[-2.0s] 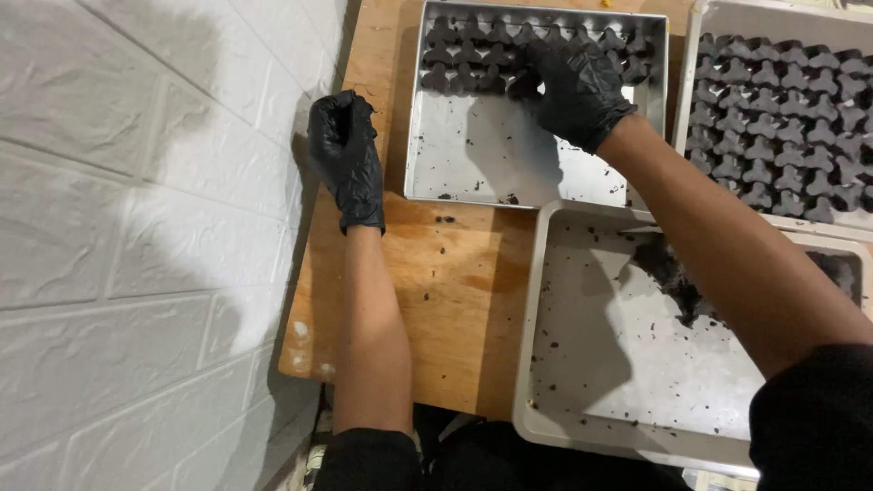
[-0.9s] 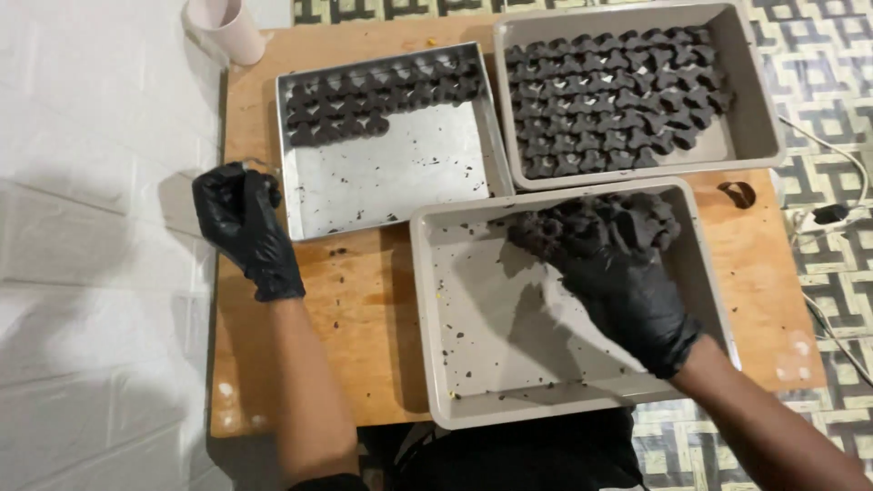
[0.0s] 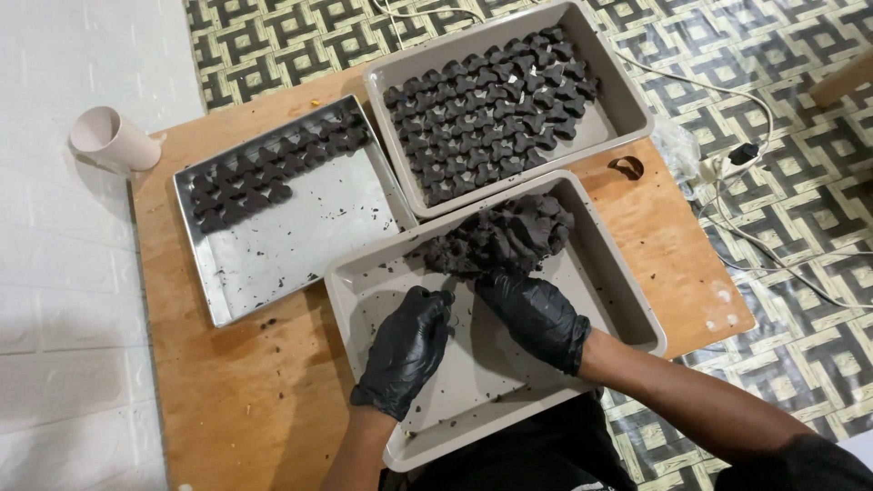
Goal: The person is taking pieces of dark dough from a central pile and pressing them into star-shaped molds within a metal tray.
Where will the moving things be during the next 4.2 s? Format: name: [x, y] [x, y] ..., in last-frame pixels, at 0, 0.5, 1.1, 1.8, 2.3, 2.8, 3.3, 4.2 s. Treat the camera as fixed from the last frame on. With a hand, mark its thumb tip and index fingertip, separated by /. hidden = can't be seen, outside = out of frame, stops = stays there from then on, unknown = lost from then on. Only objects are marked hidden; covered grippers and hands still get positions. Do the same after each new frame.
bone-shaped dark dough piece: [487, 284] [484, 290] [471, 306] [448, 315] [446, 318] [441, 318] [441, 316] [447, 312]
left hand: [442, 320]/[447, 297] [443, 323]/[446, 300] [453, 332]/[447, 303] [460, 320]/[447, 292] [459, 333]/[447, 310] [454, 332]/[440, 313] [458, 330]/[445, 306] [450, 325]/[443, 313]
right hand: [489, 293]/[482, 270] [490, 315]/[477, 298] [465, 314]/[460, 293] [445, 320]/[440, 305] [456, 319]/[456, 296] [446, 322]/[429, 308] [447, 322]/[431, 287] [450, 328]/[448, 300]

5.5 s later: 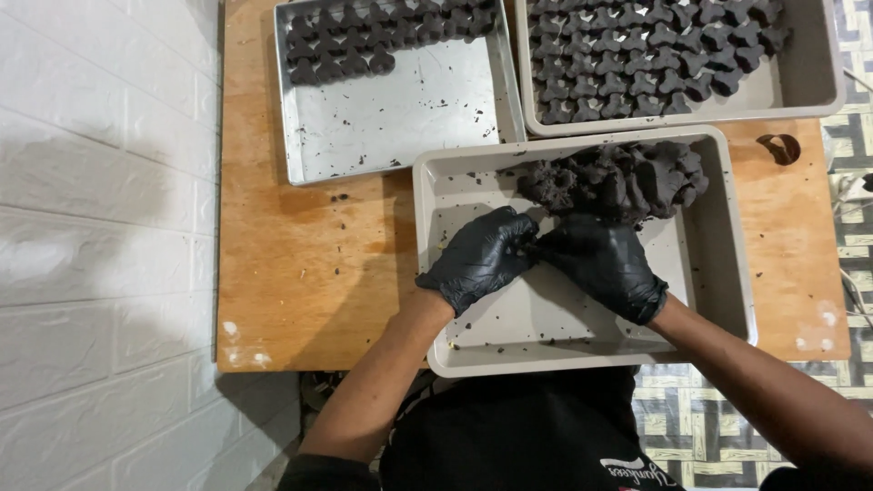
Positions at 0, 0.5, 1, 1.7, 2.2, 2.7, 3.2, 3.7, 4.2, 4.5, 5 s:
left hand: [533, 256]/[531, 239] [534, 263]/[532, 237] [540, 263]/[537, 228] [540, 257]/[538, 221] [536, 258]/[527, 193] [533, 256]/[523, 189] [528, 255]/[516, 193] [534, 252]/[522, 189] [531, 255]/[524, 202] [533, 251]/[539, 229] [538, 255]/[544, 232]
right hand: [541, 257]/[540, 241] [554, 261]/[544, 243] [545, 267]/[546, 231] [558, 234]/[547, 201] [533, 242]/[527, 217] [540, 232]/[534, 215] [537, 239]/[523, 208] [549, 258]/[530, 232] [556, 249]/[538, 217] [557, 253]/[547, 221] [563, 252]/[553, 227]

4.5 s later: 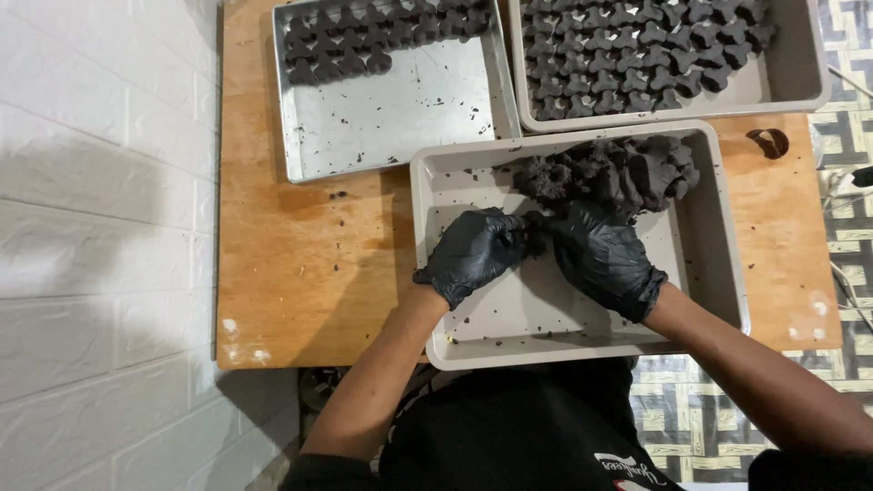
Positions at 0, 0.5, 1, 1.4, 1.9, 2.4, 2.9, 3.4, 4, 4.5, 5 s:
right hand: [551, 248]/[541, 217] [557, 245]/[548, 221] [568, 263]/[556, 243] [555, 266]/[548, 245] [536, 253]/[532, 242] [559, 253]/[556, 247] [558, 262]/[551, 236] [546, 277]/[531, 255] [550, 265]/[530, 249] [562, 258]/[542, 235] [527, 260]/[533, 242]

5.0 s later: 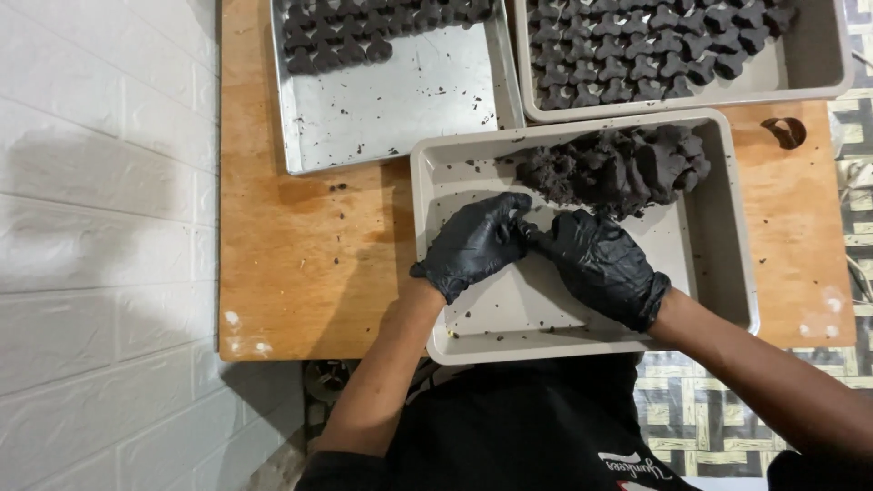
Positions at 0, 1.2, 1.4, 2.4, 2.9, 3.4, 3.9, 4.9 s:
left hand: [529, 244]/[534, 200] [523, 251]/[530, 192] [524, 246]/[535, 191] [527, 251]/[544, 213] [526, 251]/[531, 221] [518, 253]/[514, 234] [527, 243]/[515, 235] [520, 252]/[516, 219]
right hand: [531, 252]/[537, 233] [575, 257]/[546, 235] [558, 257]/[556, 234] [544, 253]/[550, 233] [558, 265]/[536, 233] [540, 253]/[531, 198] [529, 253]/[517, 221] [532, 246]/[513, 211]

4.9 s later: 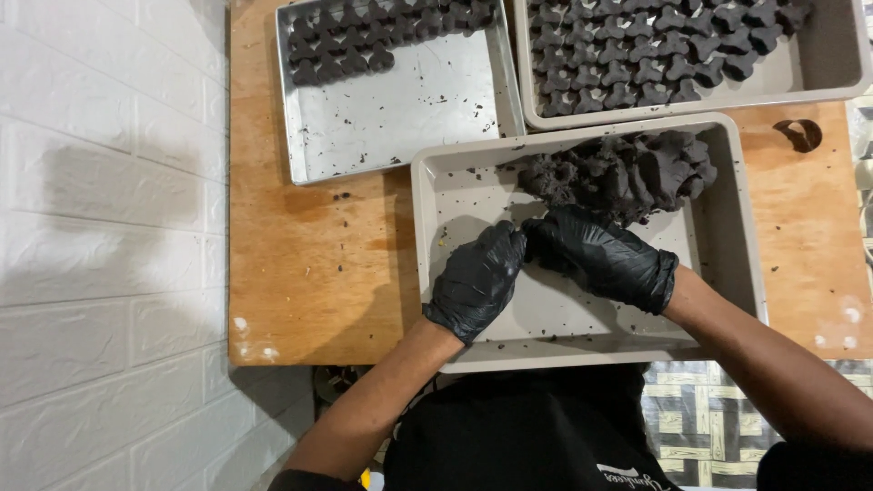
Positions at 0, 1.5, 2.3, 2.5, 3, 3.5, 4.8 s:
small metal cookie cutter: [524, 243] [526, 240] [434, 165] [418, 162] [407, 168] [408, 175] [233, 91]
bone-shaped dark dough piece: [532, 243] [535, 240] [530, 244] [525, 244] [529, 242] [531, 244] [404, 51]
left hand: [522, 263]/[518, 229] [527, 242]/[499, 221] [421, 165]/[418, 151] [406, 163]/[402, 148] [396, 166]/[390, 147] [396, 171]/[391, 154] [219, 100]/[210, 90]
right hand: [535, 256]/[515, 222] [538, 260]/[524, 220] [534, 265]/[525, 237] [534, 267]/[525, 247] [533, 253]/[531, 234] [536, 257]/[524, 233] [393, 53]/[379, 44]

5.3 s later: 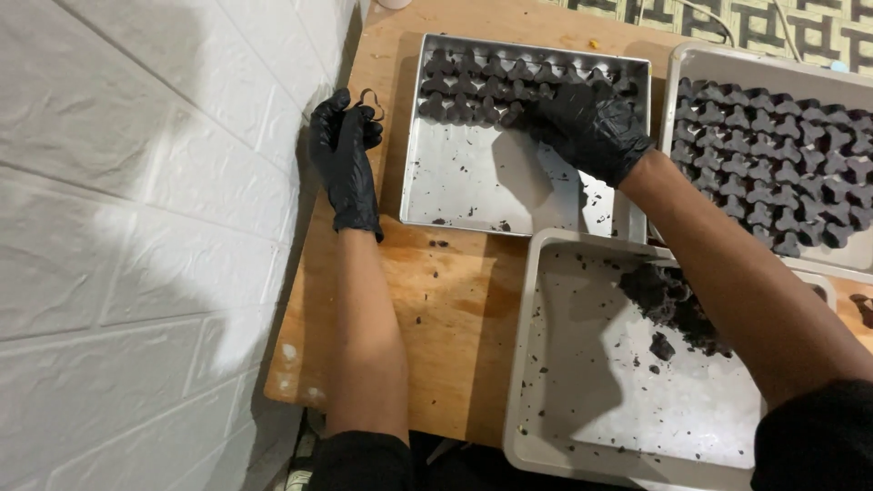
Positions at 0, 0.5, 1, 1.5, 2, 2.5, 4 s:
small metal cookie cutter: [370, 105] [373, 107] [374, 104] [369, 105] [602, 244] [668, 337] [652, 360]
small lump of dark dough: [662, 346] [662, 346] [662, 346] [662, 346] [678, 335] [699, 321] [775, 380]
left hand: [354, 111]/[347, 98] [360, 112]/[351, 97] [363, 107]/[352, 94] [362, 106]/[348, 93] [602, 239]/[613, 228] [668, 340]/[677, 330] [639, 361]/[659, 327]
right hand: [534, 120]/[528, 118] [524, 114]/[526, 100] [529, 133]/[534, 112] [660, 147]/[670, 112] [696, 382]/[700, 355] [753, 361]/[746, 325] [795, 395]/[780, 365]

